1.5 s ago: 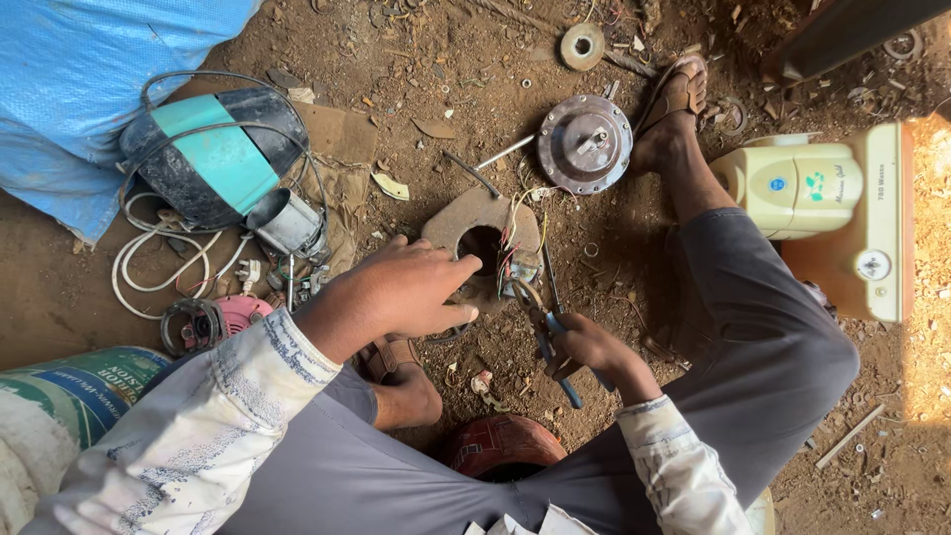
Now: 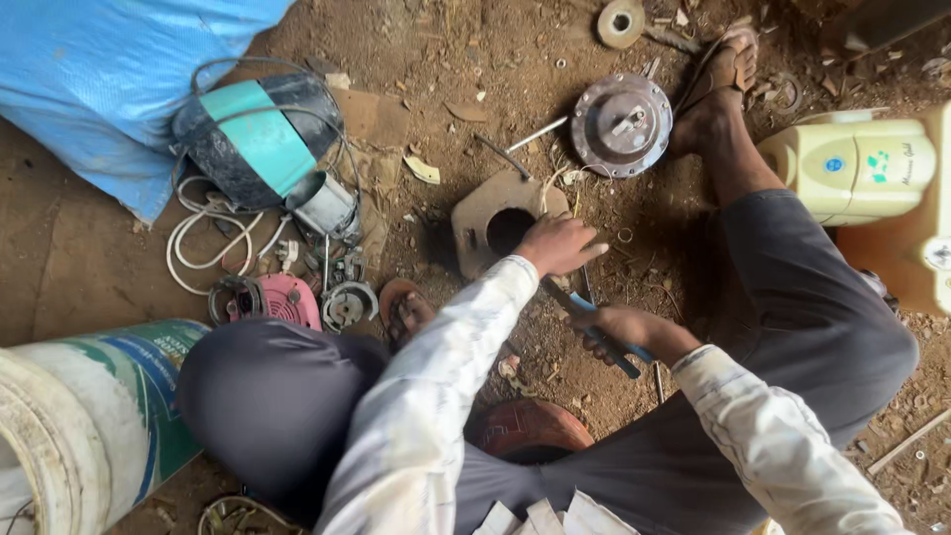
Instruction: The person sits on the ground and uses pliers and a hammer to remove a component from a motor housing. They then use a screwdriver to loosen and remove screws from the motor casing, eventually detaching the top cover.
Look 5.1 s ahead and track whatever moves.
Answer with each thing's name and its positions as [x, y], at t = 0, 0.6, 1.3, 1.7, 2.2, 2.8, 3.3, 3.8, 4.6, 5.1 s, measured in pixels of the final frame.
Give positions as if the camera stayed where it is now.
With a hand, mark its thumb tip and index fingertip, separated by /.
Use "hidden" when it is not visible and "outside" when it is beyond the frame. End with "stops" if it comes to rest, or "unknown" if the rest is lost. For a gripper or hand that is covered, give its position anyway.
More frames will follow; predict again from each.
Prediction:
blue-handled pliers: [582, 312] [571, 289] [608, 319] [588, 321] [581, 312] [576, 315] [589, 301] [599, 309] [591, 279] [592, 293]
motor stator with wires: [553, 265] [540, 250] [535, 241] [542, 249] [544, 250] [547, 252] [558, 236] [548, 239] [542, 237] [548, 230]
left hand: [607, 255]/[583, 248] [573, 209]/[565, 198] [545, 189]/[536, 196] [564, 221]/[552, 220] [527, 220]/[533, 224] [554, 221]/[547, 228] [554, 213]/[559, 211] [548, 205]/[556, 215] [526, 201]/[555, 217] [534, 203]/[553, 226]
right hand: [574, 324]/[577, 338] [582, 312]/[601, 299] [584, 319]/[581, 313] [569, 324]/[565, 322] [559, 326]/[554, 329] [557, 327]/[549, 330] [568, 314]/[572, 304] [578, 317]/[584, 316] [562, 312]/[565, 306] [572, 310]/[573, 318]

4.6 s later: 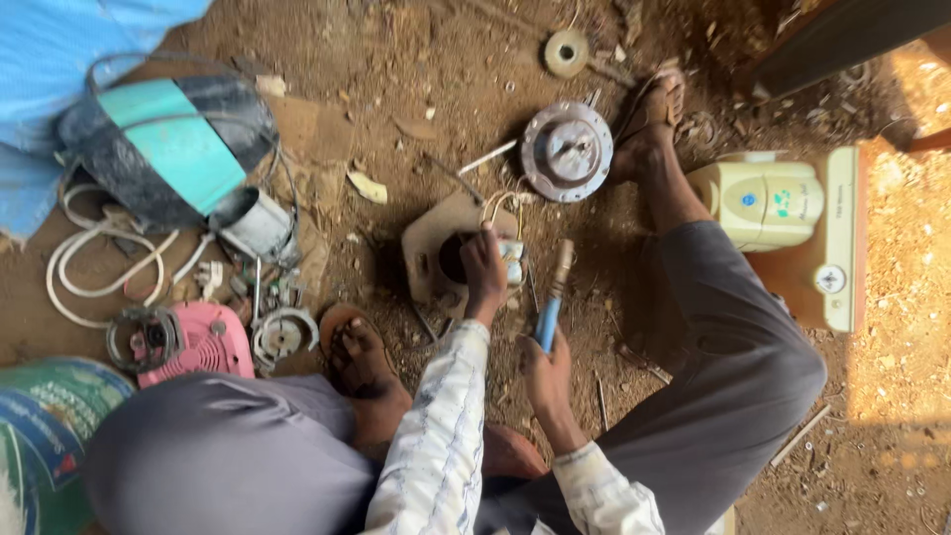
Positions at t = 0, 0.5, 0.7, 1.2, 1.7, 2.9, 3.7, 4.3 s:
blue-handled pliers: [551, 305] [550, 317] [616, 265] [579, 280] [548, 299] [607, 325] [559, 298] [565, 301]
left hand: [488, 224]/[515, 240] [494, 226]/[511, 248] [497, 227]/[512, 242] [483, 230]/[507, 242] [486, 230]/[512, 240] [487, 232]/[514, 240] [489, 227]/[511, 240] [507, 232]/[515, 248]
right hand: [523, 338]/[525, 331] [530, 334]/[531, 341] [567, 310]/[581, 290] [557, 317]/[557, 322] [535, 340]/[533, 338] [551, 330]/[560, 323] [532, 326]/[526, 333] [533, 331]/[529, 335]

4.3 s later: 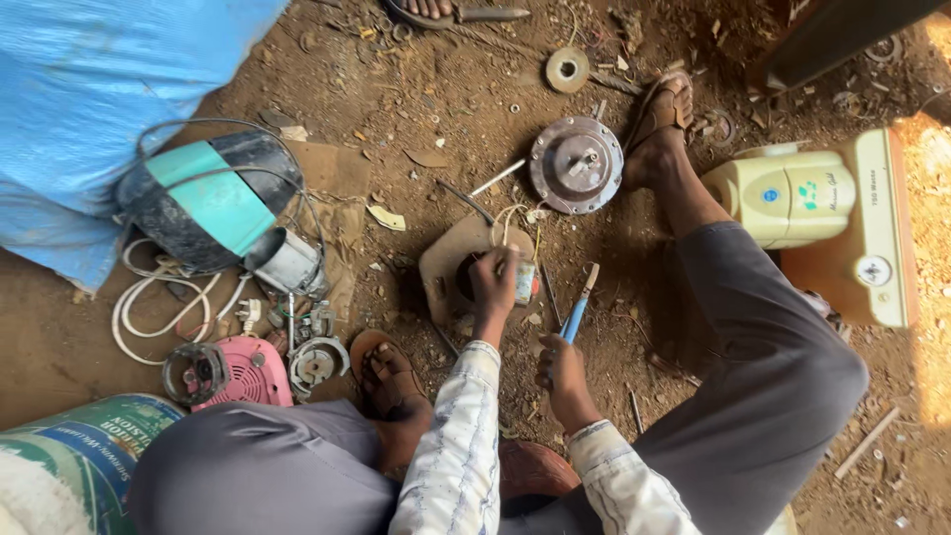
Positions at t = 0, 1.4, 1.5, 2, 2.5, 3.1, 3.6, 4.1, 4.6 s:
blue-handled pliers: [578, 309] [624, 325] [636, 358] [547, 370] [580, 374] [695, 459] [621, 392] [676, 393] [659, 402]
left hand: [511, 247]/[523, 261] [523, 306]/[529, 253] [531, 303]/[520, 244] [540, 311]/[527, 244] [521, 282]/[527, 227] [517, 300]/[509, 223] [506, 292]/[511, 220] [538, 302]/[537, 226] [512, 301]/[528, 246]
right hand: [548, 341]/[545, 346] [568, 347]/[574, 335] [569, 373]/[580, 356] [524, 420]/[527, 417] [550, 442]/[554, 430] [605, 493]/[621, 447] [585, 457]/[585, 412] [693, 460]/[725, 376] [698, 472]/[705, 379]

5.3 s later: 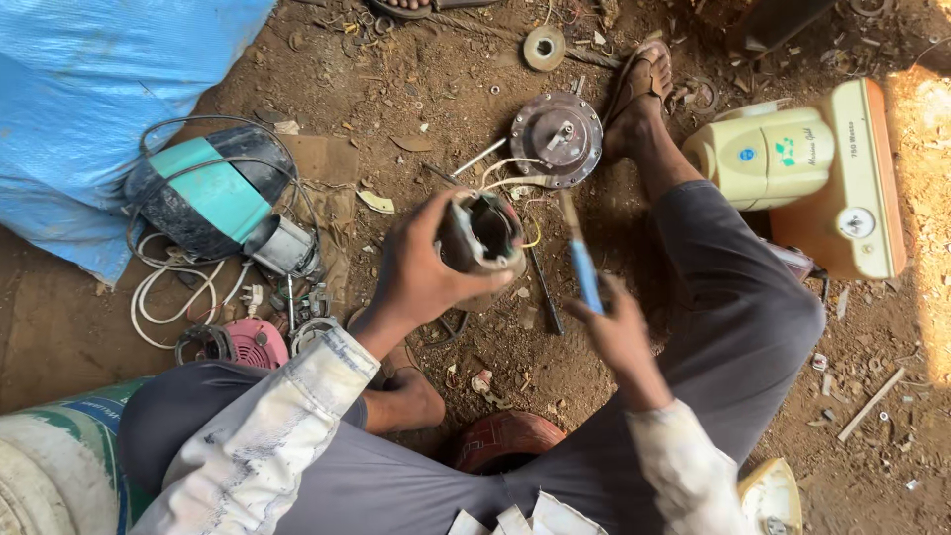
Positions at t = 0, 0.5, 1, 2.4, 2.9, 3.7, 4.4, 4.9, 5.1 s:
motor stator with wires: [481, 233] [463, 218] [460, 225] [307, 115] [384, 170] [474, 234] [528, 261] [525, 260] [517, 259]
green plastic insulator pieces: hidden [459, 266] [470, 274] [452, 327] [379, 301] [263, 291] stops
left hand: [509, 276]/[478, 201] [439, 214]/[470, 206] [450, 221]/[468, 210] [177, 156]/[242, 127] [186, 147]/[204, 119] [433, 192]/[479, 228] [517, 243]/[501, 239] [516, 240]/[505, 233] [514, 245]/[496, 231]
right hand: [568, 306]/[594, 275] [553, 280]/[592, 270] [488, 279]/[477, 267] [462, 325]/[467, 316] [372, 320]/[378, 307] [558, 260]/[524, 242] [528, 268]/[529, 274] [525, 272]/[535, 255] [527, 271]/[549, 245]

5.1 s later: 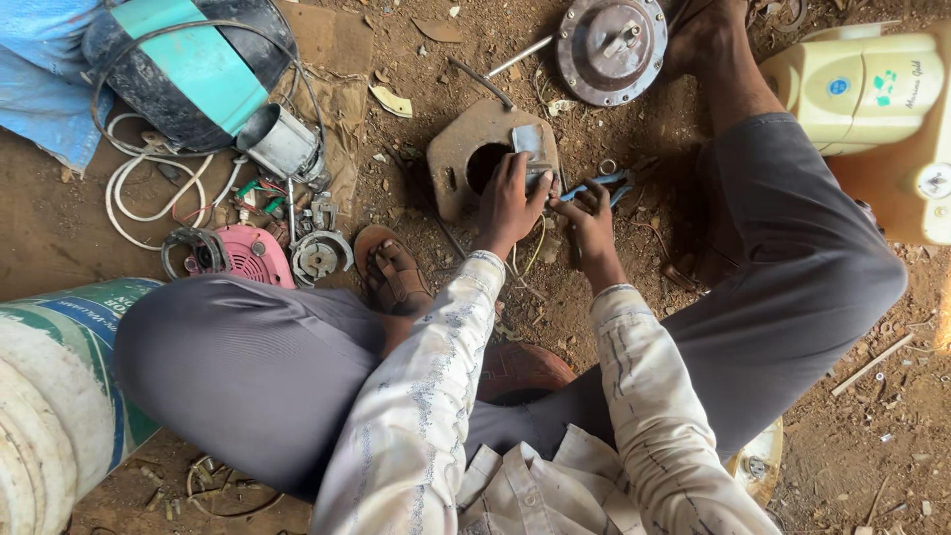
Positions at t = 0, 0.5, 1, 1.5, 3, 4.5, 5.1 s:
blue-handled pliers: [609, 186] [609, 186] [609, 186] [610, 194] [585, 251] [556, 244] [540, 252]
motor stator with wires: [544, 190] [541, 188] [546, 190] [544, 192] [544, 201] [541, 188] [523, 182]
grey metal stator core half: [526, 143] [507, 143] [285, 143] hidden hidden hidden hidden
left hand: [549, 174]/[530, 156] [524, 149]/[499, 137] [410, 99]/[416, 82] [485, 107]/[445, 53] [542, 222]/[528, 177] [519, 221]/[523, 165] [519, 216]/[505, 156]
right hand: [557, 205]/[582, 178] [556, 201]/[568, 183] [562, 203]/[570, 187] [586, 217]/[643, 224] [601, 289]/[567, 257] [543, 268]/[562, 252] [538, 286]/[535, 272]

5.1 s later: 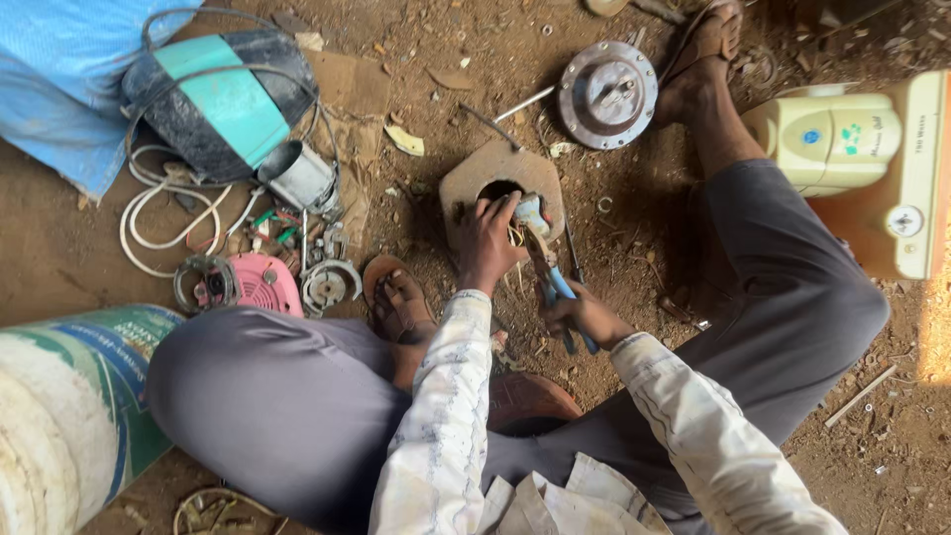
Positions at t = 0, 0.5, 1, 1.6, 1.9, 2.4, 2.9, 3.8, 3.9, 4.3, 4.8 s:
blue-handled pliers: [551, 282] [589, 306] [598, 285] [586, 275] [615, 274] [650, 247] [652, 255] [608, 256] [655, 272] [616, 263] [567, 266]
left hand: [528, 248]/[515, 191] [545, 246]/[523, 186] [525, 212]/[515, 191] [528, 212]/[516, 191] [527, 210]/[515, 190] [528, 208]/[518, 188] [529, 209]/[517, 188] [523, 205]/[516, 184] [523, 204]/[516, 185] [513, 197]/[507, 182] [515, 198]/[508, 186]
right hand: [549, 315]/[546, 301] [581, 342]/[563, 320] [579, 297]/[568, 289] [571, 285]/[578, 287] [590, 266]/[610, 243] [613, 249]/[625, 227] [608, 256]/[616, 244] [575, 274]/[578, 269] [602, 269]/[601, 261] [572, 277]/[568, 272] [546, 290]/[537, 294]

